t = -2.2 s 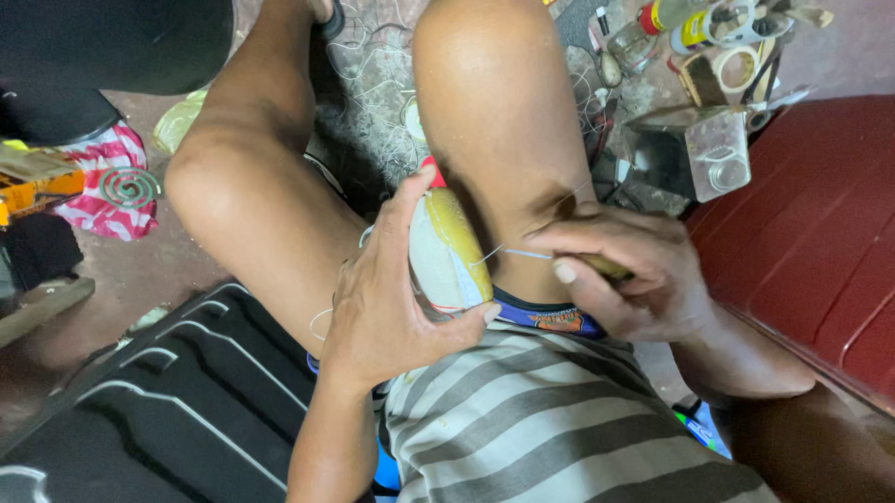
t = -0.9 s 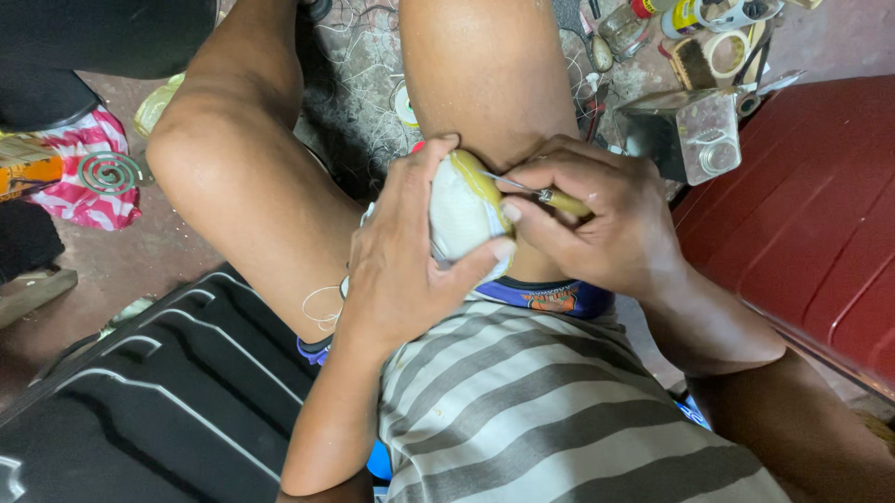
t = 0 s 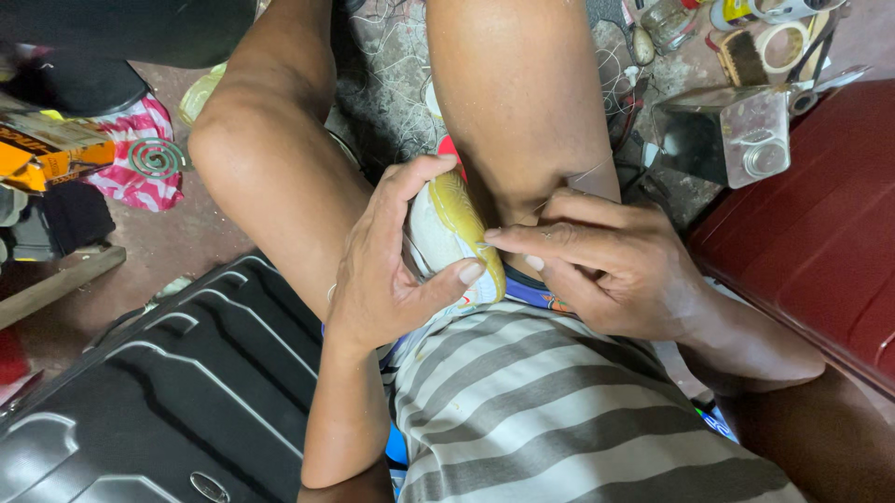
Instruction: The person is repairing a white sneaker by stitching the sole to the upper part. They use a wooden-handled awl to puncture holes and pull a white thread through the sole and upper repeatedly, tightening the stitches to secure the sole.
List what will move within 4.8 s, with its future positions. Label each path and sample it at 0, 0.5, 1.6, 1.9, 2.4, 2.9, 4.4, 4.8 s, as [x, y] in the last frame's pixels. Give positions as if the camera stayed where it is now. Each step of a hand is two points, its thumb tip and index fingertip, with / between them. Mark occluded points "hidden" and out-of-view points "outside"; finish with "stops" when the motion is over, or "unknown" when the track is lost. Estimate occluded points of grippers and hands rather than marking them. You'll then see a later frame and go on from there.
white sneaker: [447, 245] [453, 239] [479, 237] [491, 231] [495, 237] [446, 255] [475, 210] [466, 204]
wooden-handled awl: [580, 265] [586, 264] [586, 221] [582, 214] [579, 215] [575, 216] [631, 213] [631, 213]
white thread: [576, 176] [576, 176] [576, 176] [576, 176] [576, 176] [576, 176] [576, 176] [596, 172]
left hand: [480, 262]/[440, 166] [492, 261]/[449, 167] [511, 228]/[486, 147] [526, 227]/[495, 147] [531, 229]/[500, 149] [358, 257]/[336, 199] [414, 291]/[404, 280] [430, 293]/[436, 287]
right hand: [540, 252]/[499, 233] [565, 247]/[511, 228] [600, 224]/[563, 206] [608, 218]/[608, 227] [581, 224]/[577, 214] [572, 245]/[545, 191] [495, 214]/[505, 210] [445, 261]/[452, 255]

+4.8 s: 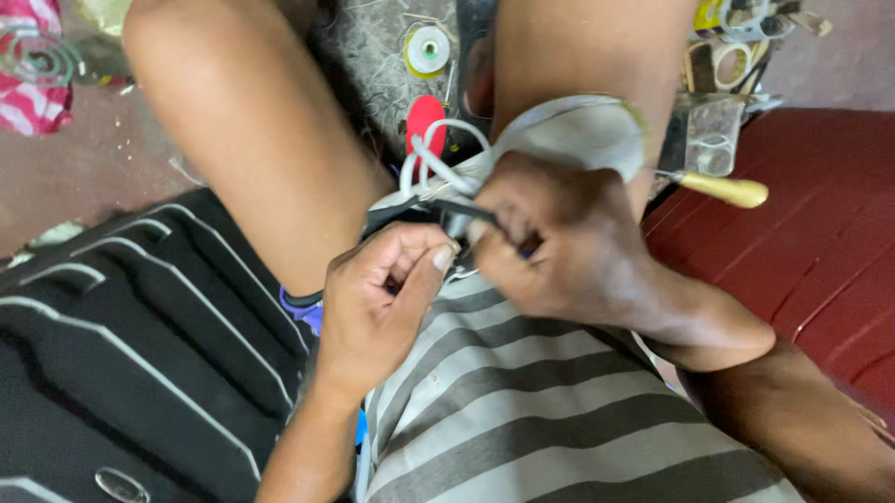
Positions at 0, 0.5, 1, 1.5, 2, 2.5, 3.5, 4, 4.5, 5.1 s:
white sneaker: [510, 165] [494, 182] [463, 209] [474, 201] [482, 197] [483, 197] [483, 188] [483, 192] [479, 191] [486, 176]
wooden-handled awl: [716, 187] [716, 187] [670, 196] [636, 202] [633, 212] [640, 202] [634, 191] [631, 186] [622, 187] [622, 177]
white thread: [460, 216] [614, 164] [604, 181] hidden hidden hidden hidden hidden [616, 187] [462, 225]
left hand: [445, 263]/[451, 257] [457, 278]/[458, 255] [440, 262]/[456, 224] [432, 253]/[448, 218] [451, 227]/[467, 193] [449, 242]/[462, 212] [466, 173]/[475, 140] [456, 170]/[463, 138] [445, 187]/[455, 156] [435, 210]/[444, 173]
right hand: [481, 226]/[494, 218] [459, 270]/[461, 252] [578, 283]/[609, 211] [654, 221]/[640, 213] [645, 211]/[638, 214] [651, 215]/[649, 198] [606, 210]/[632, 193] [596, 210]/[668, 201] [654, 211]/[630, 180] [631, 178]/[632, 174]

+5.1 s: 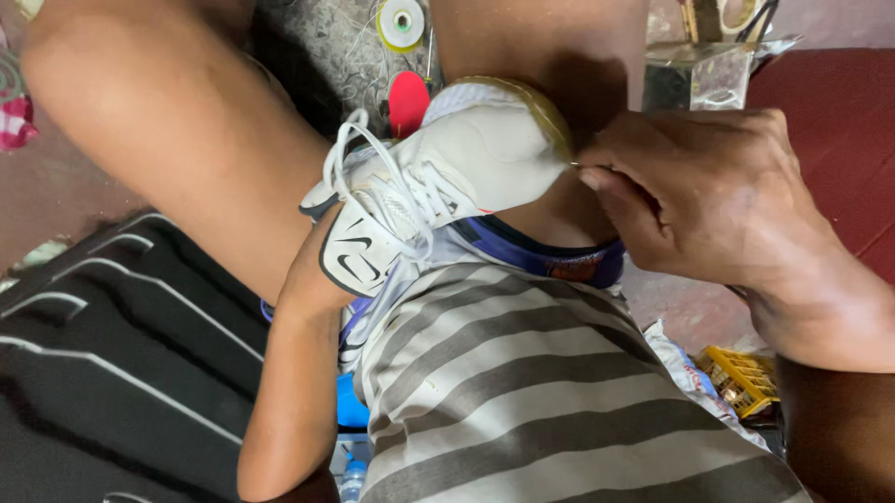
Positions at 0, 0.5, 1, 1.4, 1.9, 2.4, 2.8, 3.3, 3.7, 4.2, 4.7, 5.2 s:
white sneaker: [436, 175] [426, 180] [447, 159] [434, 152] [481, 134] [485, 138] [483, 143] [466, 155] [446, 180] [414, 201] [421, 189] [419, 187]
wooden-handled awl: [585, 166] [673, 171] [673, 171] [673, 171] [673, 171] [673, 171] [673, 171] [673, 171] [673, 171] [622, 166] [597, 175] [595, 175]
white thread: [438, 213] [289, 268] [281, 254] [305, 246] [274, 253] [408, 211] [507, 180] [623, 145] [594, 155] hidden hidden hidden
left hand: [397, 207]/[403, 165] [219, 302]/[232, 289] [256, 290]/[248, 288] [331, 259]/[269, 232] [141, 277]/[123, 268] [440, 204]/[428, 187] [424, 256]/[418, 244] [408, 240]/[399, 225] [442, 230]/[428, 202] [405, 236]/[401, 196] [382, 209]/[376, 164] [388, 186]/[384, 148]
right hand: [596, 166]/[596, 162] [556, 253]/[549, 200] [448, 199]/[423, 179] [478, 193]/[448, 167] [525, 167]/[504, 142] [504, 186]/[482, 163] [503, 185]/[486, 160] [426, 270]/[408, 246] [424, 287]/[415, 276] [598, 174]/[610, 128] [623, 170]/[595, 154] [607, 179]/[597, 159]

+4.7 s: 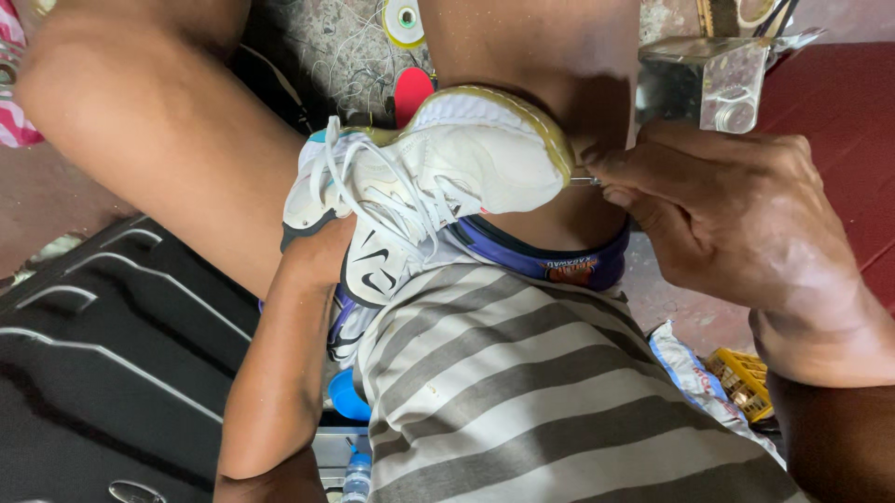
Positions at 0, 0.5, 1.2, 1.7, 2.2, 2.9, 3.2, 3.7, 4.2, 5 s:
white sneaker: [427, 189] [425, 186] [427, 174] [429, 159] [431, 174] [426, 182] [408, 191] [439, 191] [533, 181] [411, 187]
wooden-handled awl: [604, 182] [603, 183] [595, 171] [581, 159] [579, 134] [600, 112] [608, 103] [649, 109] [670, 119] [638, 182]
white thread: hidden hidden hidden hidden hidden hidden [550, 120] [551, 132] [576, 126] [571, 177]
left hand: [386, 209]/[381, 163] [393, 186]/[389, 147] [387, 183]/[387, 145] [387, 188]/[389, 150] [416, 186]/[421, 153] [399, 180]/[407, 149] [374, 201]/[384, 171] [296, 254]/[278, 228] [620, 114]/[618, 88] [599, 158]/[633, 101]
right hand: [632, 177]/[603, 160] [615, 188]/[604, 167] [632, 172]/[614, 174] [596, 164]/[597, 153] [585, 144]/[606, 113] [592, 143]/[617, 117] [586, 151]/[667, 92] [611, 112]/[649, 86] [624, 118]/[671, 96] [602, 206]/[601, 180]

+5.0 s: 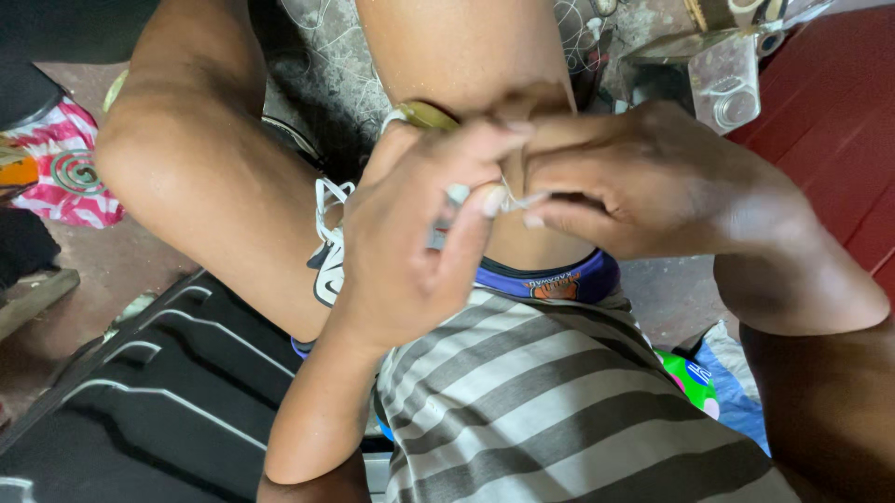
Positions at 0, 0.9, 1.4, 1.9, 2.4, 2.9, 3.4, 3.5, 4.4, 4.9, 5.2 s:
white sneaker: [350, 231] [346, 227] [348, 228] [372, 227] [418, 196] [418, 196] [396, 205] [395, 211] [400, 208] [393, 216] [374, 227]
wooden-handled awl: [559, 198] [577, 178] [588, 165] [587, 133] [586, 98] [571, 108] [547, 103] [549, 112] [559, 157] [505, 130] [491, 135]
white thread: [515, 198] [497, 133] [516, 155] [519, 126] [593, 64] [597, 58] [324, 297] [340, 274] [510, 125] [488, 137] [481, 131]
left hand: [483, 190]/[490, 143] [520, 213]/[433, 65] [528, 208]/[434, 48] [204, 317]/[212, 331] [276, 330]/[288, 313] [359, 286]/[358, 284] [254, 344]/[253, 372] [257, 340]/[241, 350] [331, 294]/[334, 314] [339, 312]/[328, 301] [358, 303]/[349, 308]
right hand: [534, 223]/[532, 200] [626, 118]/[631, 87] [621, 130]/[598, 89] [486, 186]/[492, 68] [511, 125]/[511, 55] [501, 135]/[500, 58] [479, 125]/[483, 59] [471, 126]/[475, 55] [528, 224]/[492, 52] [438, 222]/[417, 93] [424, 175]/[409, 106]

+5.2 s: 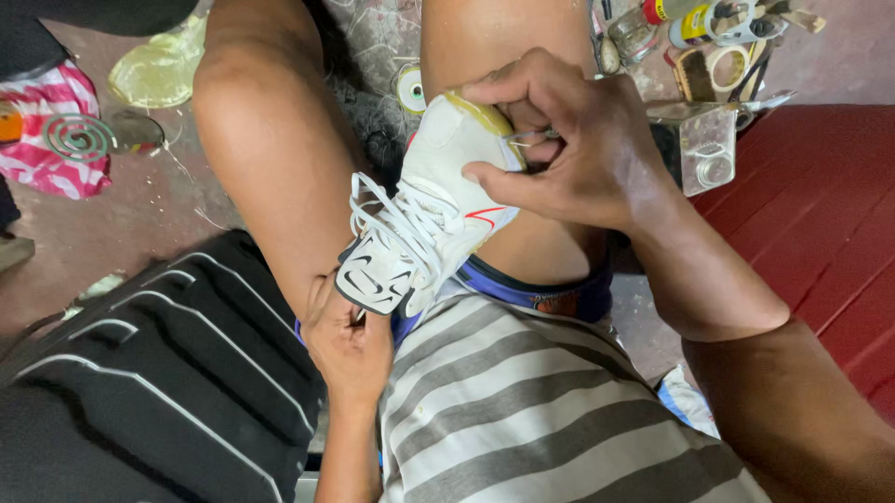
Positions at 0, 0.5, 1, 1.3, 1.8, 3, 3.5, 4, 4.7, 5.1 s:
white sneaker: [431, 207] [435, 208] [479, 179] [463, 205] [450, 237] [501, 209] [509, 207] [486, 215] [470, 200] [447, 225]
wooden-handled awl: [551, 134] [562, 134] [630, 111] [620, 165] [602, 260] [600, 206] [579, 197] [603, 202] [648, 211] [648, 211]
white thread: [529, 136] [277, 283] [315, 281] [509, 190] hidden [315, 275] [315, 275] [315, 275] [363, 277] [337, 290]
left hand: [379, 293]/[369, 297] [253, 285]/[227, 280] [547, 194]/[450, 62] [517, 230]/[440, 112] [511, 271]/[428, 154] [537, 213]/[507, 124] [551, 208]/[518, 123] [532, 203]/[499, 116] [353, 284]/[339, 292] [295, 316]/[266, 314]
right hand: [478, 166]/[483, 98] [485, 171]/[494, 95] [629, 112]/[595, 90] [603, 181]/[575, 170] [536, 248]/[507, 226] [612, 211]/[584, 188] [592, 199]/[586, 190] [547, 180]/[580, 182] [382, 290]/[372, 249] [462, 215]/[454, 196]

